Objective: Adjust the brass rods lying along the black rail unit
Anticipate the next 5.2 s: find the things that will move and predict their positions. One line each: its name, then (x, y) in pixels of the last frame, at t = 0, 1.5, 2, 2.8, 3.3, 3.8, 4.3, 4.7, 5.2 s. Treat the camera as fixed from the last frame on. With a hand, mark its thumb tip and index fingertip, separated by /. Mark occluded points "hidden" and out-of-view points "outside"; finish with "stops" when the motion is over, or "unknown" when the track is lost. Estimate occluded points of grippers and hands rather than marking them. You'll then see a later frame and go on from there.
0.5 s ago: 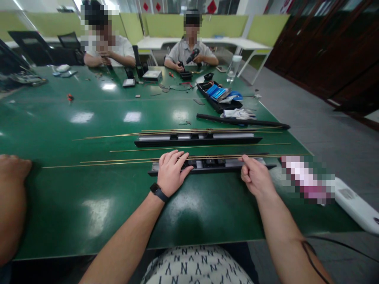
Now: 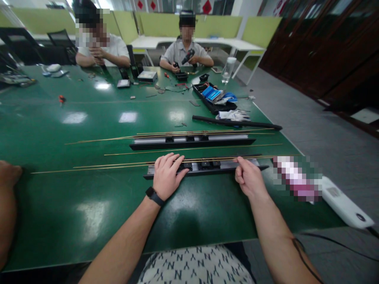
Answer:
long thin brass rod: (166, 163) (165, 164) (163, 164) (163, 163) (156, 163) (158, 163) (161, 163) (164, 162) (170, 161)
right hand: (237, 156)/(235, 161) (238, 155)/(236, 161) (237, 155)/(237, 159) (237, 155)/(239, 159) (238, 155)/(236, 159) (242, 155)/(241, 160) (243, 155)/(241, 160) (241, 155)/(239, 160) (246, 154)/(245, 160)

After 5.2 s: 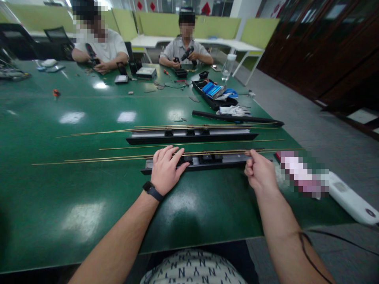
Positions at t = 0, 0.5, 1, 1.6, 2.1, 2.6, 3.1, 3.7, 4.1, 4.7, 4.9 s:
long thin brass rod: (169, 156) (170, 156) (175, 155) (178, 156) (176, 156) (185, 155) (189, 155) (191, 155) (193, 155) (197, 154) (197, 154)

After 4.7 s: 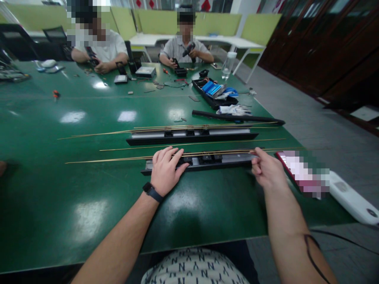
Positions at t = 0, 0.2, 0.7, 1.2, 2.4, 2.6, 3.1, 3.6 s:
long thin brass rod: (197, 154) (197, 154) (197, 154) (209, 154) (217, 153) (217, 153) (224, 153) (224, 154)

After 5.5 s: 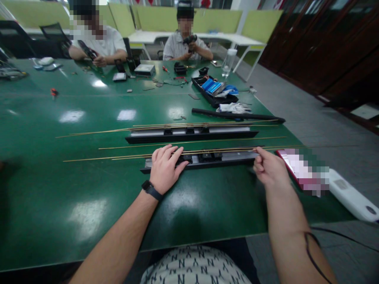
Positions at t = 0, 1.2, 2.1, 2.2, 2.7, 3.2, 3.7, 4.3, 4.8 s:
long thin brass rod: (234, 151) (242, 150) (246, 151) (249, 150) (253, 150) (253, 150) (260, 149) (259, 149) (264, 149)
right hand: (255, 146)/(257, 150) (260, 145)/(260, 151) (258, 146)/(260, 151) (260, 146)/(262, 151) (264, 147)/(266, 151) (261, 147)/(260, 150) (265, 147)/(268, 153) (259, 148)/(259, 150) (265, 147)/(269, 152)

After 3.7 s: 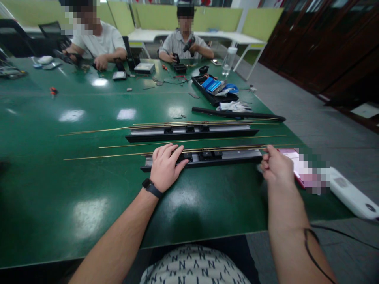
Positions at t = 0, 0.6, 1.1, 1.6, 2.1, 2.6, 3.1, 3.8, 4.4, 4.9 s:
long thin brass rod: (260, 148) (259, 148) (265, 148) (267, 147) (267, 148) (271, 148) (274, 148) (272, 147) (266, 147) (253, 148)
right hand: (266, 146)/(268, 151) (260, 146)/(260, 148) (266, 145)/(269, 151) (267, 145)/(269, 150) (262, 145)/(263, 149) (267, 147)/(270, 150) (269, 146)/(272, 151) (267, 146)/(270, 150) (263, 146)/(267, 151) (250, 145)/(249, 150)

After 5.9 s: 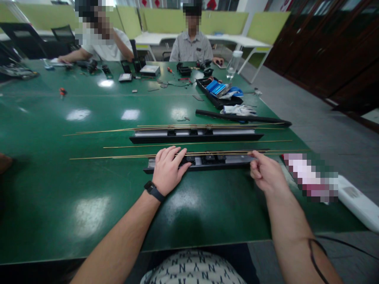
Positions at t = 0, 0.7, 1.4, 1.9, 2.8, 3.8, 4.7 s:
long thin brass rod: (236, 154) (223, 154) (210, 155) (204, 154) stops
left hand: (188, 163)/(186, 150) (189, 163)/(186, 150) (188, 163)/(187, 150) (189, 163)/(187, 150) (189, 163)/(187, 151) (192, 162)/(191, 152) (220, 161)/(222, 150)
right hand: (252, 150)/(250, 154) (251, 150)/(249, 154) (247, 150)/(245, 155) (245, 151)/(242, 155) (248, 150)/(247, 155) stops

